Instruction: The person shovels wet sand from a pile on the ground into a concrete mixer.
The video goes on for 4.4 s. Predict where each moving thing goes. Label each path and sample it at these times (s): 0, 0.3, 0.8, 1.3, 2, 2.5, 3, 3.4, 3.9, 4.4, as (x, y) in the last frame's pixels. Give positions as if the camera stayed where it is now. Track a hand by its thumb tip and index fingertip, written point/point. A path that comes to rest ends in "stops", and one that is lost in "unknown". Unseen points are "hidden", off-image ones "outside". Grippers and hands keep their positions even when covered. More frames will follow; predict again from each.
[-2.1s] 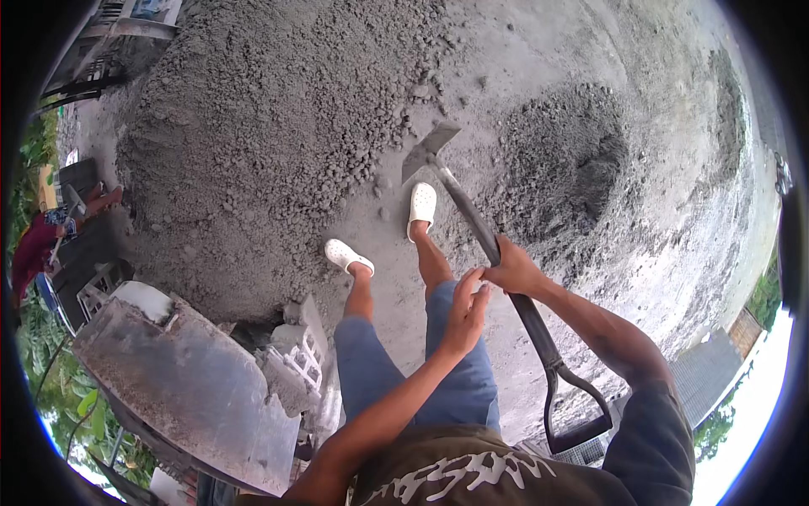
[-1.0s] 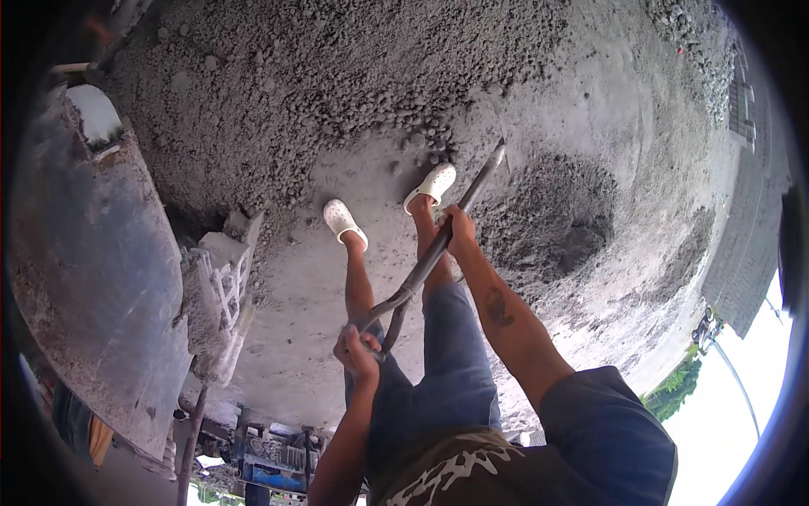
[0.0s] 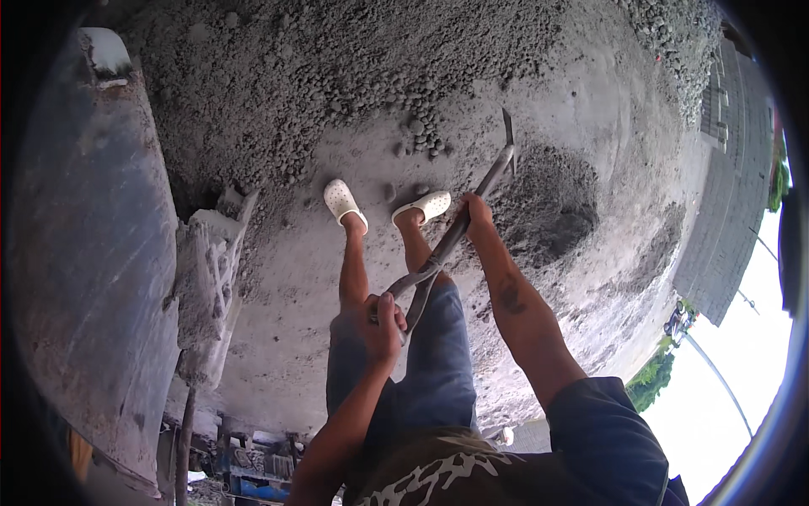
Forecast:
metal shovel with black D-handle: (465, 218) (454, 223) (372, 266) (391, 254) (422, 249) (425, 288) (469, 296) (355, 261) (483, 254) (512, 288)
left hand: (384, 293)/(389, 311) (369, 298)/(376, 315) (284, 407)/(305, 413) (316, 367)/(338, 378) (343, 333)/(349, 348) (368, 402)/(366, 409) (413, 399)/(405, 364) (248, 358)/(233, 341) (434, 276)/(432, 265) (469, 319)/(469, 305)
right hand: (462, 195)/(463, 201) (451, 201)/(448, 208) (361, 263)/(364, 269) (383, 234)/(387, 237) (413, 225)/(412, 226) (400, 266)/(397, 266) (446, 263)/(445, 268) (347, 244)/(344, 248) (477, 233)/(476, 235) (508, 269)/(508, 276)

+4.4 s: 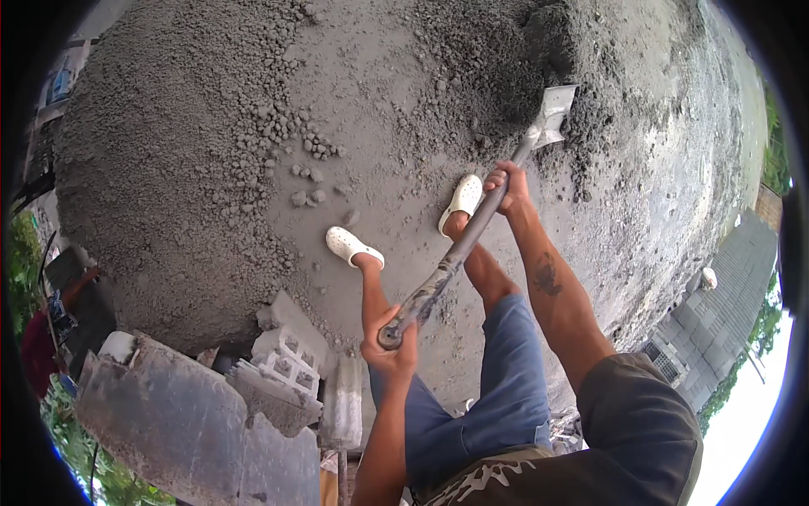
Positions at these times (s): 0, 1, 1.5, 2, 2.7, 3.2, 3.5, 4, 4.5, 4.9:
metal shovel with black D-handle: (493, 199) (433, 184) (442, 230) (451, 213) (543, 193) (321, 210) (398, 71) (553, 85) (418, 241) (397, 303)
left hand: (409, 322)/(391, 307) (348, 296)/(338, 287) (345, 354)/(337, 344) (372, 316)/(361, 308) (511, 309)/(496, 284) (251, 341)/(244, 337) (300, 158)/(287, 154) (455, 266)/(444, 242) (378, 397)/(367, 394) (453, 429)/(449, 430)
right hand: (497, 162)/(504, 171) (430, 162)/(433, 164) (437, 203)/(443, 209) (437, 198)/(440, 200) (548, 152)/(554, 160) (315, 196)/(318, 198) (391, 68)/(392, 71) (557, 69)/(561, 82) (434, 145)/(447, 157) (381, 281)/(387, 278)

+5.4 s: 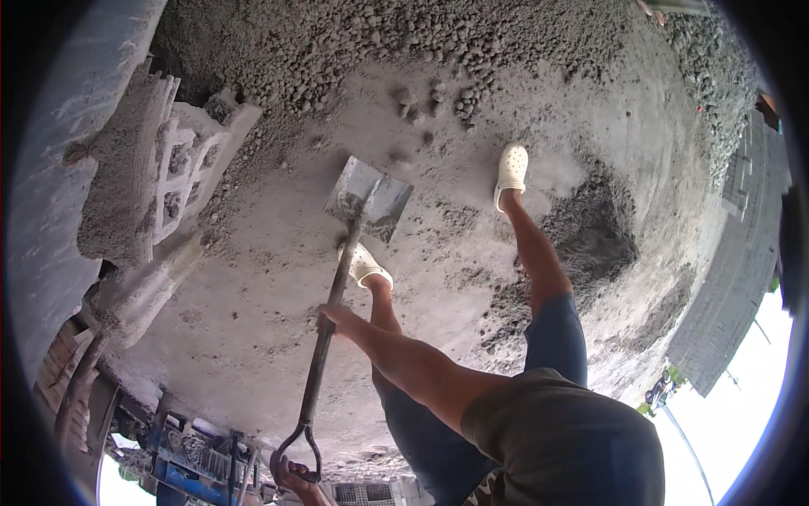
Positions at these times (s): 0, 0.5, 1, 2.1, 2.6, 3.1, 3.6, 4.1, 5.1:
metal shovel with black D-handle: (327, 323) (599, 106) (757, 167) hidden hidden hidden (650, 10) outside outside
left hand: (282, 459)/(277, 453) (515, 195)/(498, 177) unknown
right hand: (312, 308)/(317, 310) (578, 87)/(581, 92) (732, 140)/(733, 146) (743, 107)/(744, 115) outside unknown

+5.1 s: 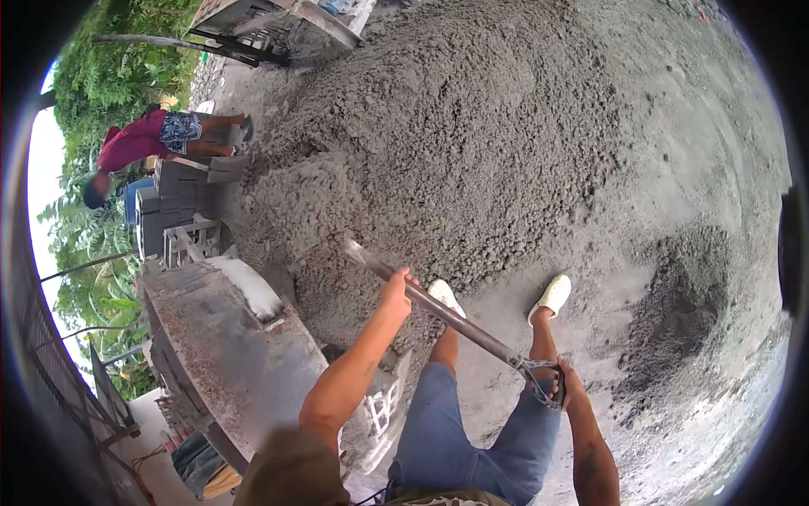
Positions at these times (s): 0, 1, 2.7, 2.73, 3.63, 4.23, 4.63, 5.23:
metal shovel with black D-handle: (417, 295) (381, 298) (454, 302) (434, 301) (435, 309) (481, 307) (471, 318) (386, 280)
left hand: (409, 266)/(407, 273) (408, 280)/(402, 287) (451, 283)/(447, 290) (436, 283)/(431, 291) (426, 293)/(426, 297) (475, 278)/(477, 291) (474, 296)/(471, 302) (380, 268)/(380, 269)
right hand: (562, 359)/(557, 378) (509, 319)/(509, 336) (651, 358)/(649, 373) (617, 350)/(616, 366) (574, 326)/(573, 339) (674, 378)/(662, 393) (623, 410)/(614, 425) (492, 278)/(495, 291)

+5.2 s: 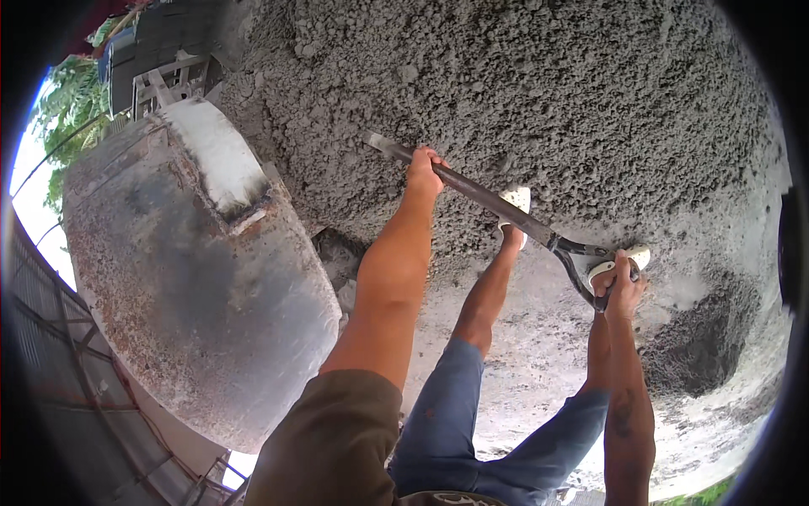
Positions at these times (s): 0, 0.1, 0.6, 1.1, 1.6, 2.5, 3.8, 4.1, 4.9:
metal shovel with black D-handle: (445, 176) (448, 188) (589, 240) (595, 368) (438, 226) (525, 264) (349, 189) (395, 163) (555, 259)
left hand: (428, 147)/(428, 150) (428, 164)/(431, 166) (601, 197)/(587, 205) (607, 297)/(597, 313) (471, 194)/(464, 200) (501, 211)/(499, 217) (380, 159)/(388, 165) (390, 140)/(388, 146) (550, 216)/(545, 227)
right hand: (623, 248)/(616, 265) (628, 264)/(620, 282) (661, 361)/(650, 379) (690, 461)/(677, 466) (665, 400)/(647, 417) (657, 375)/(644, 387) (545, 362)/(529, 390) (580, 228)/(571, 247) (678, 364)/(666, 384)

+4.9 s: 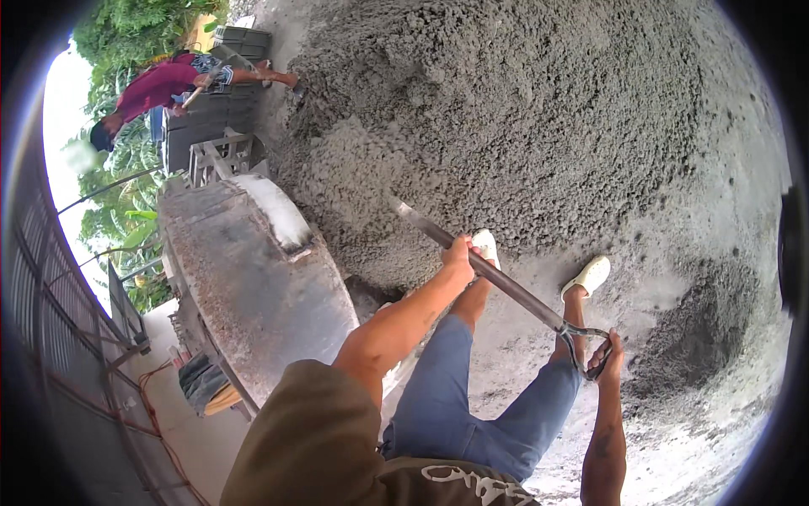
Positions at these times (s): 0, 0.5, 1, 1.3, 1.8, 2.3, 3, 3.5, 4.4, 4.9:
metal shovel with black D-handle: (470, 259) (519, 279) (565, 325) (510, 285) (386, 235) (420, 257) (526, 268) (527, 357) (450, 491) outside
left hand: (469, 235)/(466, 242) (537, 278)/(530, 284) (575, 308)/(575, 317) (524, 266)/(523, 271) (387, 220)/(388, 223) (424, 240)/(423, 244) (531, 246)/(521, 247) (509, 373)/(516, 373) (468, 458)/(473, 462) (506, 479)/(508, 484)
right hand: (615, 329)/(608, 349) (665, 360)/(655, 375) (694, 474)/(688, 474) (664, 418)/(644, 432) (489, 256)/(491, 276) (541, 309)/(537, 329) (648, 380)/(632, 386) (699, 367)/(697, 372) outside/(400, 505) outside/(369, 498)

